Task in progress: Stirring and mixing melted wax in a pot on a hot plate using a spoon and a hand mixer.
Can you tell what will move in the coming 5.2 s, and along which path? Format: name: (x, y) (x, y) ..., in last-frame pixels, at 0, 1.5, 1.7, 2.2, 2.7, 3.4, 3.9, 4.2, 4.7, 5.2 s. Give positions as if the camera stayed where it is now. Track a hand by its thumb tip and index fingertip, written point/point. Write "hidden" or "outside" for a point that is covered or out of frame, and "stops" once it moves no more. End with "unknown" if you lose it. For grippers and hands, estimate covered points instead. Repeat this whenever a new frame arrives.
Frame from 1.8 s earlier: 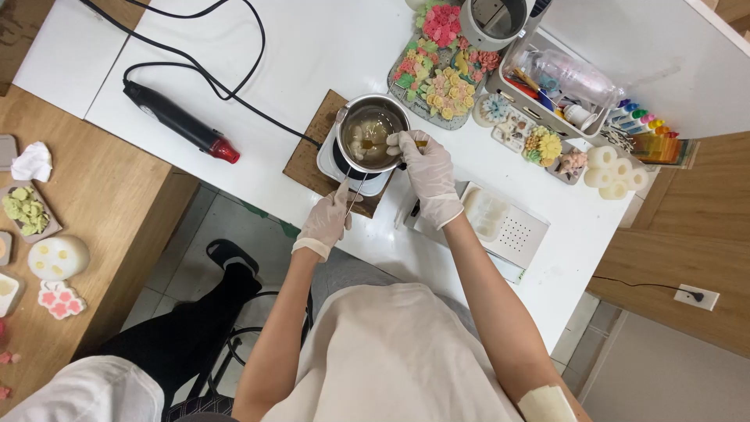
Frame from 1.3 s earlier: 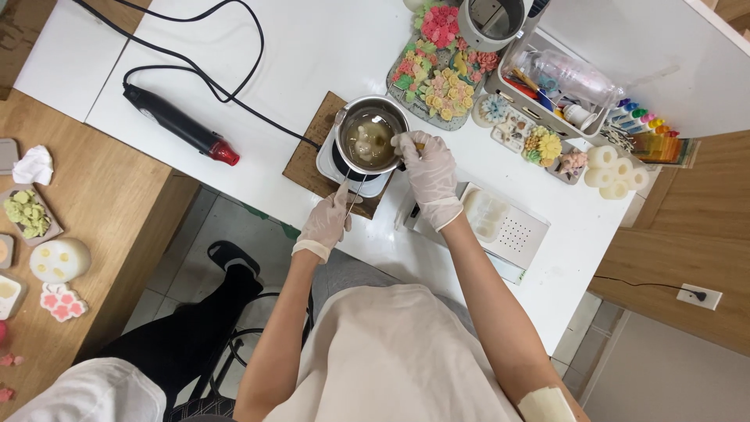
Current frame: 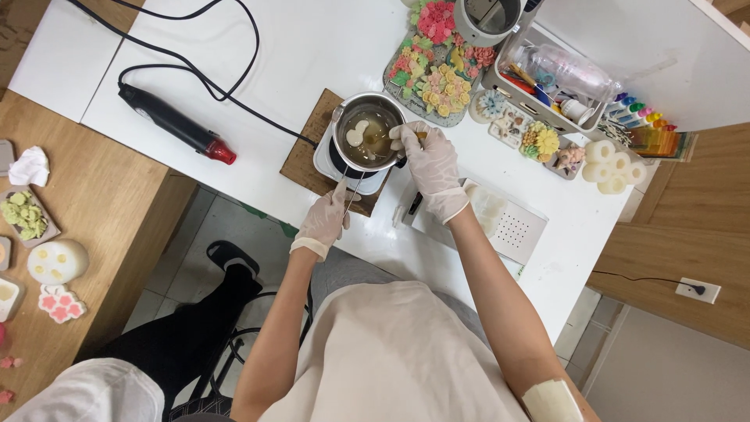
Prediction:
gold metal spoon: (395, 137) (388, 146) (388, 145) (395, 149) (395, 149) (395, 149) (400, 145) (388, 145) (390, 152) (385, 151)
white candle wick: hidden (368, 141) (368, 141) hidden hidden hidden hidden (382, 116) (390, 119) (406, 116)
left hand: (343, 189)/(355, 205) (345, 173)/(336, 168) (364, 171)/(346, 155) (375, 155)/(375, 136) (371, 142)/(373, 140) (369, 146)/(372, 145) (378, 135)/(373, 128) (371, 115)/(363, 111) (380, 118)/(373, 111) (401, 120)/(393, 110)
right hand: (405, 129)/(394, 136) (414, 138)/(397, 143) (418, 140)/(399, 141) (415, 143)/(401, 143) (417, 143)/(401, 143) (415, 143)/(399, 144) (421, 142)/(404, 140) (409, 148)/(396, 146) (402, 172)/(413, 153) (411, 151)/(416, 131)

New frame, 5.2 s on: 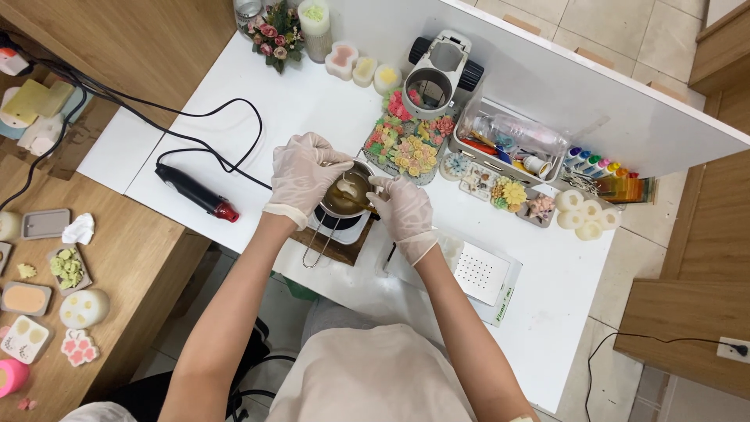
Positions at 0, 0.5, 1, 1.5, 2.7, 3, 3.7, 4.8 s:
white candle wick: (356, 168) (358, 167) (346, 173) (353, 186) (346, 186) (347, 187) (345, 188) (340, 198)
left hand: (352, 170)/(346, 164) (358, 167)/(353, 161) (329, 161)/(319, 165) (335, 194)/(316, 175) (317, 191)/(316, 191) (315, 181)/(318, 181) (318, 178)/(318, 177) (308, 193)/(310, 192)
right hand: (369, 198)/(372, 181) (360, 186)/(358, 176) (369, 190)/(370, 187) (373, 189)/(375, 187) (369, 184)/(374, 180) (372, 190)/(373, 183) (370, 190)/(371, 188) (367, 200)/(366, 197)

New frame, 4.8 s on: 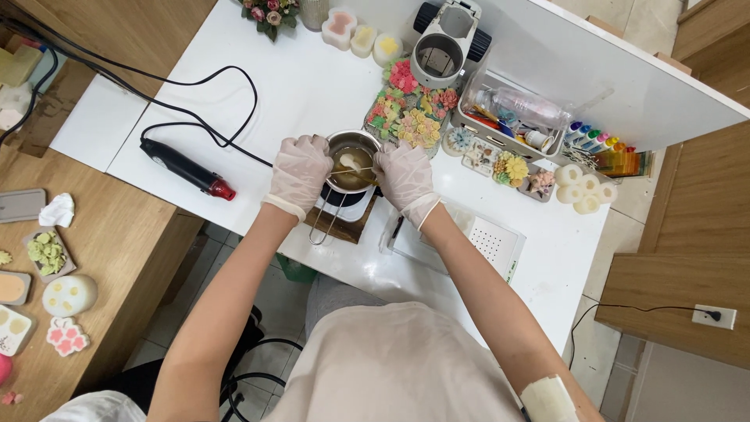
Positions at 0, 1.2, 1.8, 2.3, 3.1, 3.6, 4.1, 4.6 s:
white candle wick: (353, 170) (357, 222) (355, 232) (359, 223) (658, 372) (493, 226) (467, 222) (462, 225)
left hand: (320, 164)/(322, 163) (339, 234)/(337, 238) (336, 250)/(336, 252) (338, 236)/(332, 227) (464, 336)/(470, 324) (460, 225)/(450, 223) (439, 217)/(429, 217) (436, 214)/(429, 217)
right hand: (380, 172)/(380, 169) (384, 219)/(383, 213) (375, 219)/(378, 217) (390, 218)/(394, 216) (730, 332)/outside (520, 248)/(524, 240) (486, 247)/(492, 242) (482, 247)/(488, 241)

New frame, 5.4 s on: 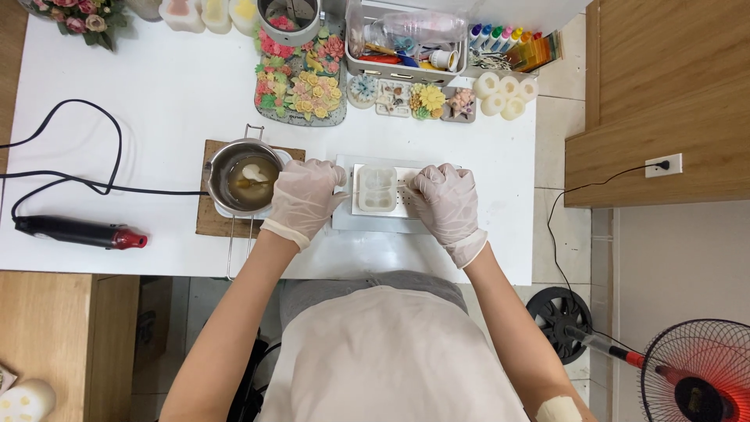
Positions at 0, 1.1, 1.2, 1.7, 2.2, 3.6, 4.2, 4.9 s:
white candle wick: (376, 188) (384, 190) (390, 190) (483, 254) (495, 292) (497, 269) (499, 267) (441, 218)
left hand: (346, 197)/(336, 184) (357, 197)/(348, 194) (358, 191)/(350, 195) (450, 236)/(449, 236) (471, 280)/(468, 281) (469, 257)/(467, 259) (465, 254)/(464, 256) (413, 214)/(403, 217)
right hand: (411, 192)/(413, 185) (415, 194)/(417, 189) (421, 196)/(424, 191) (504, 262)/(513, 269) (511, 304)/(521, 309) (517, 280)/(523, 286) (517, 274)/(528, 285) (465, 221)/(469, 220)

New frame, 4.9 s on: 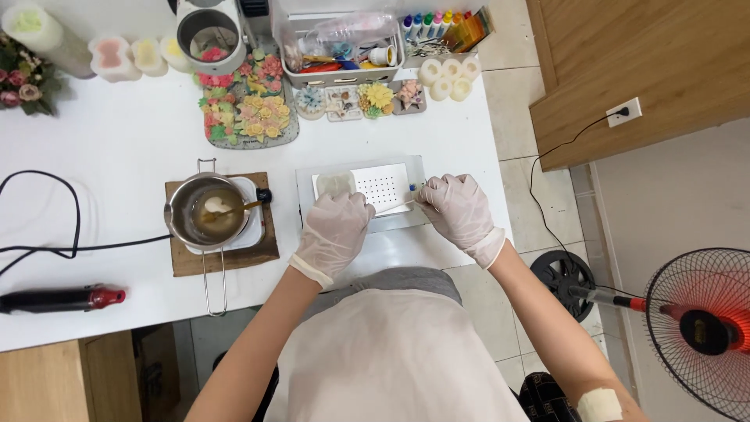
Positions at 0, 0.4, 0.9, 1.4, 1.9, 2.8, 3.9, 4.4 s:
white candle wick: (395, 206) (389, 185) (394, 178) (398, 186) (388, 206) (384, 192) (386, 183) (388, 181)
left hand: (367, 209)/(359, 214) (353, 179)/(353, 181) (365, 153)/(363, 153) (371, 184)/(369, 189) (385, 234)/(381, 236) (380, 226)/(379, 232) (383, 231)/(383, 237) (385, 234)/(385, 237)
right hand: (419, 203)/(423, 201) (410, 196)/(419, 200) (414, 191)/(421, 194) (418, 194)/(425, 194) (399, 185)/(399, 184) (398, 172)/(405, 166) (406, 163)/(410, 157) (418, 154)/(406, 144)

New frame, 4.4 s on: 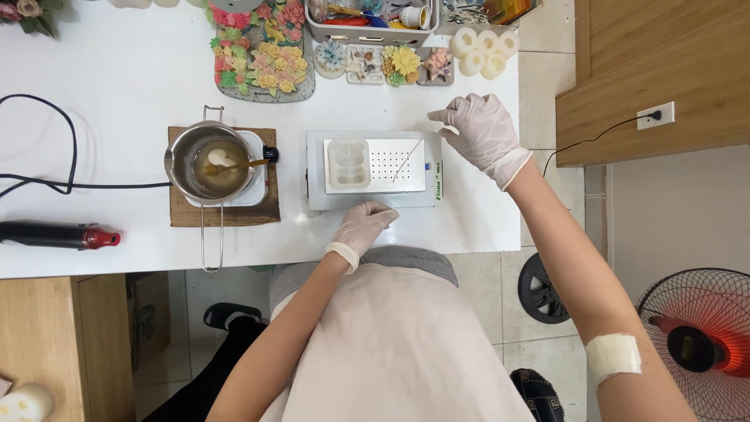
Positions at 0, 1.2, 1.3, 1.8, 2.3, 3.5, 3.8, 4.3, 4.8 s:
white candle wick: (407, 161) (407, 161) (408, 157) (418, 149) (435, 146) (437, 147) (438, 151) (441, 162) (448, 153)
left hand: (395, 214)/(394, 217) (400, 219)/(399, 222) (400, 219)/(399, 222) (402, 219)/(399, 221) (399, 162)/(405, 154) (419, 184)/(419, 191) (421, 188)/(424, 191) (427, 191)/(428, 197) (426, 188)/(431, 201)
right hand: (443, 133)/(432, 121) (423, 133)/(419, 133) (427, 133)/(421, 134) (444, 128)/(440, 133) (475, 117)/(464, 123) (477, 109)/(466, 117) (463, 122)/(433, 124) (460, 131)/(448, 129) (462, 140)/(444, 132)

